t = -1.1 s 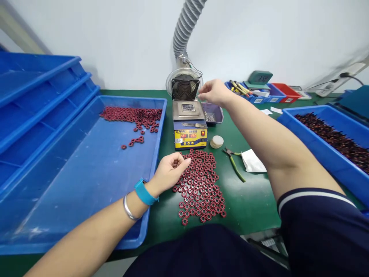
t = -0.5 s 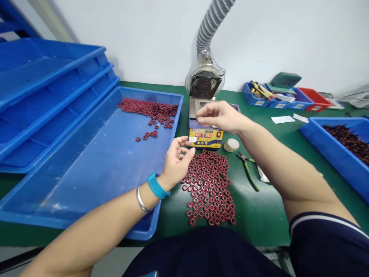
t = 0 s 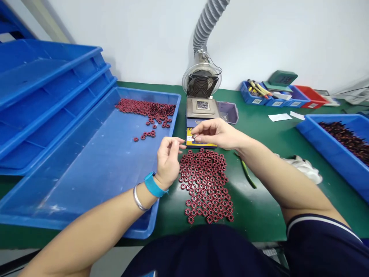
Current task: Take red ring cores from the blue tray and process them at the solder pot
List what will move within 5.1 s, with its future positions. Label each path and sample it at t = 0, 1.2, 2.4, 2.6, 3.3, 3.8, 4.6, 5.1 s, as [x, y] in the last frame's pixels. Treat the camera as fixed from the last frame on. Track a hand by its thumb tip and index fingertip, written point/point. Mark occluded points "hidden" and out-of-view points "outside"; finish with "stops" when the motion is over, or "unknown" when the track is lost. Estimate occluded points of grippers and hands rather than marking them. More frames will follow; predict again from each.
red wire-wound ring core: [193, 135] [195, 132] hidden hidden [206, 114] [202, 158] [145, 137] [147, 141]
left hand: [179, 140]/[182, 144] [192, 149]/[189, 150] [197, 152]/[193, 154] [197, 153]/[193, 154] [198, 153]/[193, 152] [209, 162]/[199, 159] [151, 138]/[143, 140] [214, 178]/[207, 167]
right hand: [195, 142]/[193, 136] [197, 132]/[197, 127] [203, 97]/[205, 89] [200, 98]/[203, 90] [203, 114]/[207, 114] [202, 162]/[204, 161] [230, 188]/[230, 182] [227, 185]/[226, 179]

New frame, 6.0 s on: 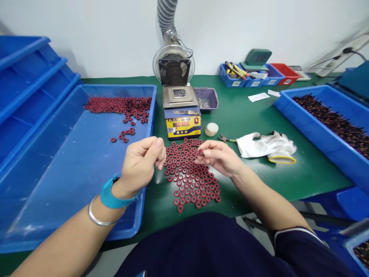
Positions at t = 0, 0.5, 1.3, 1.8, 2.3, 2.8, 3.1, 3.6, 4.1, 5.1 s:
red wire-wound ring core: [201, 152] [185, 82] [176, 83] [169, 84] [172, 146] [179, 144] [176, 150] [176, 153] stops
left hand: [169, 140]/[161, 164] [188, 162]/[178, 166] [187, 164]/[180, 166] [185, 157]/[180, 156] [174, 144]/[169, 145] [168, 138]/[163, 139] [178, 148]/[173, 149] [178, 150]/[173, 153] [180, 151]/[174, 153] [178, 153]/[175, 150]
right hand: [203, 152]/[200, 150] [185, 80]/[189, 85] [175, 88]/[177, 82] [169, 87]/[173, 86] [171, 152]/[175, 144] [180, 148]/[183, 143] [177, 154]/[177, 146] [176, 155]/[179, 150] [177, 155]/[178, 152] [178, 157]/[181, 155]

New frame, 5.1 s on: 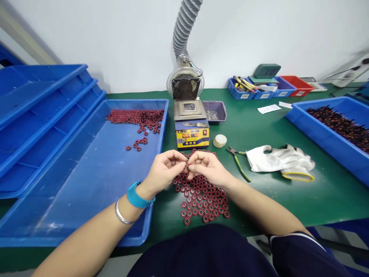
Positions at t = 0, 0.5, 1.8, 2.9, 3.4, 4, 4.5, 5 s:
red wire-wound ring core: [187, 164] [188, 165] [191, 171] [190, 165] stops
left hand: [187, 164]/[184, 161] [189, 166]/[186, 168] [193, 174]/[190, 176] [188, 162]/[184, 163] [191, 166]/[188, 165] [188, 167]/[188, 166] [189, 167]/[188, 167] [187, 170]/[185, 172]
right hand: [187, 168]/[190, 166] [187, 167]/[190, 166] [196, 173]/[196, 175] [187, 173]/[193, 168] [192, 168]/[195, 169] [192, 164]/[196, 168] stops

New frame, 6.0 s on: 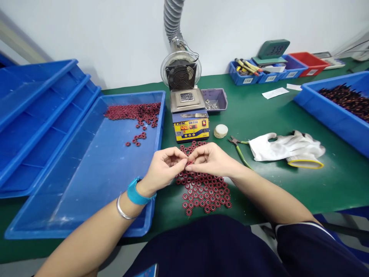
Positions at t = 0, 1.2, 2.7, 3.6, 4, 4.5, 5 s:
right hand: [185, 177]/[189, 167] [186, 169]/[188, 162] [188, 164]/[191, 158] [191, 157]/[190, 160] [190, 157]/[191, 160] [186, 161]/[189, 159] [188, 158]/[187, 153]

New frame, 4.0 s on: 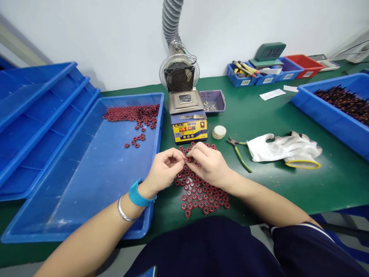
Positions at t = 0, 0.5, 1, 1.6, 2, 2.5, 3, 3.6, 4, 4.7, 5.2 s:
red wire-wound ring core: [187, 159] [185, 159] [184, 157] [183, 151] [184, 152] [184, 156] [187, 157] [190, 160] stops
left hand: [188, 161]/[183, 164] [184, 161]/[184, 157] [186, 159]/[182, 157] [187, 156]/[183, 152] [186, 157]/[180, 152] [188, 163]/[183, 155] [188, 164]/[185, 157] [189, 167]/[188, 160] stops
right hand: [188, 158]/[189, 161] [185, 162]/[188, 160] [186, 159]/[186, 154] [184, 154]/[182, 151] [183, 160]/[188, 153] [188, 150]/[195, 156] [193, 161]/[191, 160] [195, 163]/[195, 164] stops

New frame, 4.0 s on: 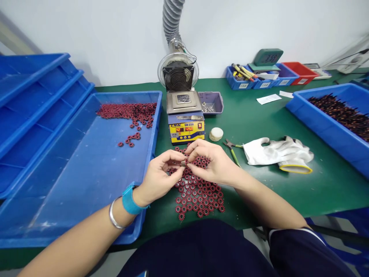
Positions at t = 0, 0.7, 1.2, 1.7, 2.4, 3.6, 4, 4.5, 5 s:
red wire-wound ring core: [186, 162] [185, 162] [185, 163] [186, 164] [179, 157] [184, 161] [181, 163] [180, 163] [182, 160]
left hand: [185, 169]/[185, 162] [185, 169]/[184, 162] [184, 168]/[186, 164] [182, 168]/[186, 167] [180, 162]/[175, 156] [181, 163]/[184, 162] [179, 164]/[181, 166] [178, 164]/[179, 167] [184, 167]/[181, 158]
right hand: [191, 165]/[192, 167] [191, 164]/[191, 167] [191, 165]/[192, 168] [194, 171]/[196, 172] [202, 163]/[203, 163] [184, 163]/[186, 166] [182, 165]/[184, 168] [182, 166]/[186, 169] [183, 162]/[186, 165]

